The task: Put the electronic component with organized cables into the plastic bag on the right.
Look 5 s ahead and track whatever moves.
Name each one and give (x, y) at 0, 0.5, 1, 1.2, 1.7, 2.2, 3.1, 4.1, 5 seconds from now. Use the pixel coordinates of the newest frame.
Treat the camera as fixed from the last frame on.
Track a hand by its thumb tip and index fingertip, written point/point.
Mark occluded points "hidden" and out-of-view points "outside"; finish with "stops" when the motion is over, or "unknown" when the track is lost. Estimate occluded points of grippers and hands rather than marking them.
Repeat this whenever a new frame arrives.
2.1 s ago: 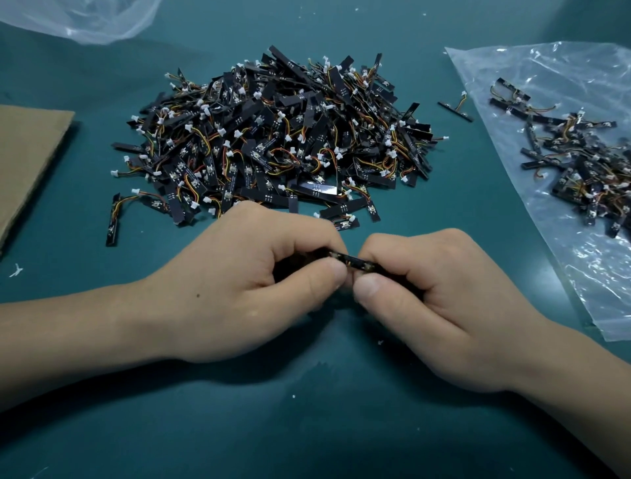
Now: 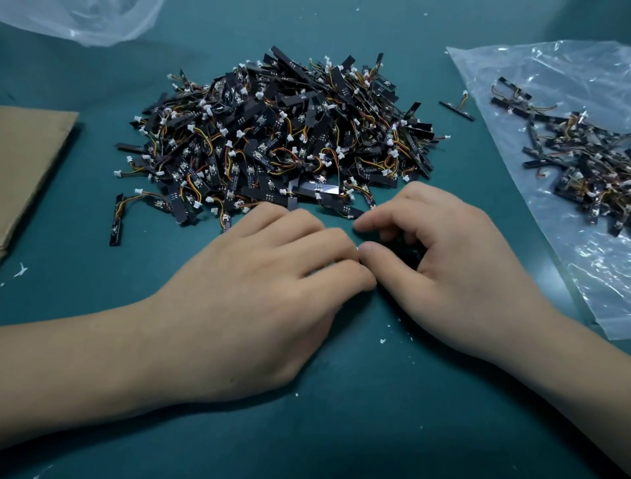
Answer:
black circuit strip with wires: hidden (343, 277) (349, 267) (341, 259) (356, 291) (358, 282) (360, 266) (352, 290) (352, 292)
right hand: (364, 245)/(356, 231) (350, 269)/(356, 264) (353, 269)/(360, 277) (359, 263)/(368, 282) (363, 280)/(385, 313) (372, 270)/(386, 304) (372, 265)/(383, 299) (369, 297)/(388, 312) (362, 292)/(383, 316)

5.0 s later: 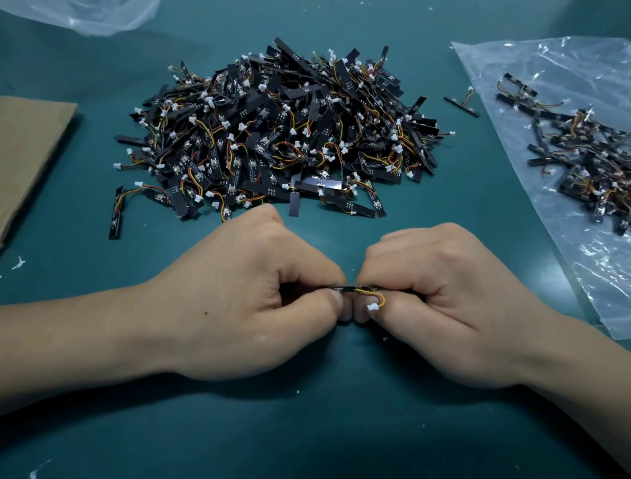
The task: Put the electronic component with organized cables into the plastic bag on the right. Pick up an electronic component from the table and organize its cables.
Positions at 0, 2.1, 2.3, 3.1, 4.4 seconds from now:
black circuit strip with wires: (349, 205) (349, 205) (349, 205) (375, 201) (357, 260)
left hand: (350, 296)/(337, 328) (347, 284)/(332, 315) (353, 268)/(320, 315) (346, 253)/(333, 237) (351, 242)/(364, 257)
right hand: (365, 288)/(385, 313) (378, 273)/(427, 310) (476, 151)/(459, 116) (403, 202)/(398, 176) (366, 259)/(375, 289)

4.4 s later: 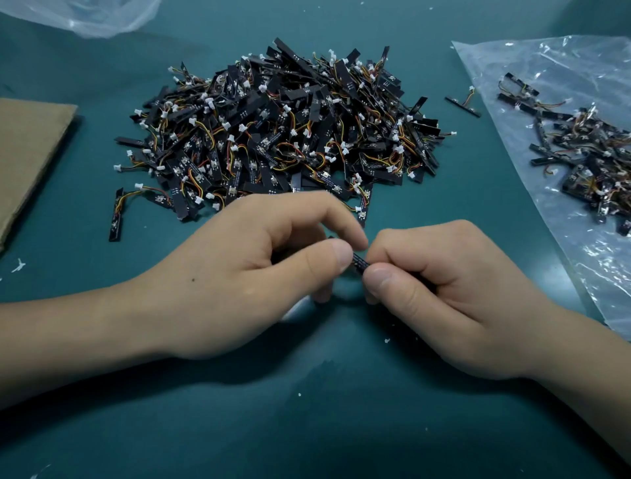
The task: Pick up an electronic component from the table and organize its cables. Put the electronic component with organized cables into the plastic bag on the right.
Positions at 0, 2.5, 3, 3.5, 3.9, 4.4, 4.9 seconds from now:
black circuit strip with wires: (359, 263) (359, 292) (359, 288) (360, 282) (358, 283) (360, 265) (514, 117)
right hand: (368, 261)/(378, 291) (378, 292)/(408, 308) (378, 286)/(402, 310) (372, 281)/(403, 307) (372, 280)/(400, 313) (389, 253)/(433, 299) (379, 223)/(359, 232)

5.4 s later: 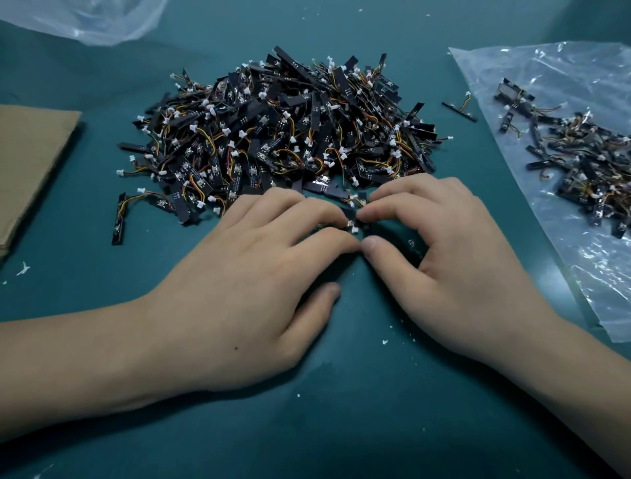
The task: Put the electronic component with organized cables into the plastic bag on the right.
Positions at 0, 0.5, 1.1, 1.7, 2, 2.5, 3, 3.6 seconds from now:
black circuit strip with wires: (345, 212) (354, 234) (345, 233) (354, 259) (353, 253) (359, 271) stops
black circuit strip with wires: hidden hidden hidden (340, 274) (327, 232) stops
left hand: (301, 300)/(318, 253) (338, 247)/(345, 210) (342, 247)/(347, 229) (350, 245)/(355, 221) (338, 265)/(328, 273) (328, 283)/(316, 295) (340, 283)/(322, 301) (344, 282)/(329, 300)
right hand: (368, 237)/(357, 218) (379, 231)/(383, 235) (369, 237)/(371, 256) (366, 246)/(370, 273) (374, 243)/(373, 265) (370, 264)/(376, 298) (367, 270)/(375, 302) (364, 271)/(378, 302)

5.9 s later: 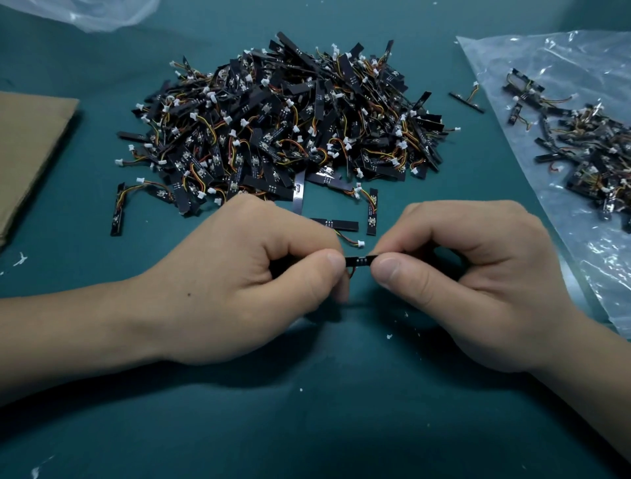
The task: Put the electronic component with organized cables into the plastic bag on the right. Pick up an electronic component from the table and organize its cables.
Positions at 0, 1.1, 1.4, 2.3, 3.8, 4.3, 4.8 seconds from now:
black circuit strip with wires: (360, 261) (363, 238) (361, 239) (361, 245) (360, 243) (363, 234) (366, 229)
left hand: (343, 263)/(329, 290) (355, 240)/(344, 241) (349, 240)/(343, 247) (346, 242)/(342, 251) (343, 238)/(358, 204) (355, 241)/(358, 228) (338, 231)/(342, 206)
right hand: (365, 255)/(380, 274) (371, 239)/(386, 241) (371, 240)/(386, 243) (373, 248)/(383, 250) (354, 255)/(361, 250) unknown

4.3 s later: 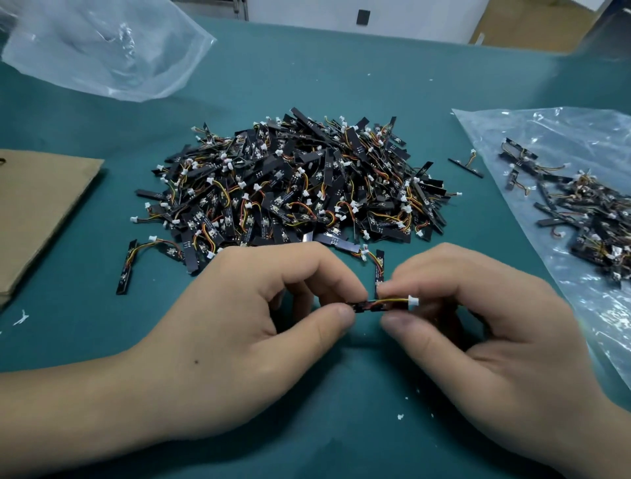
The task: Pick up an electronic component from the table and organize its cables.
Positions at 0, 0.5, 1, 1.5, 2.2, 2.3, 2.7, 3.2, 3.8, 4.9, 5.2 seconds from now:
black circuit strip with wires: (373, 306) (375, 300) (366, 318) (368, 323) (372, 330) (371, 326) (376, 318) (374, 324) (368, 313) (365, 325) (360, 336)
left hand: (364, 314)/(367, 299) (347, 300)/(351, 273) (343, 313)/(351, 262) (353, 314)/(368, 256) (354, 319)/(377, 275) (353, 318)/(372, 279) (361, 313)/(365, 281) (352, 319)/(365, 303) (349, 316)/(359, 304) (357, 326)/(369, 285) (346, 336)/(355, 301)

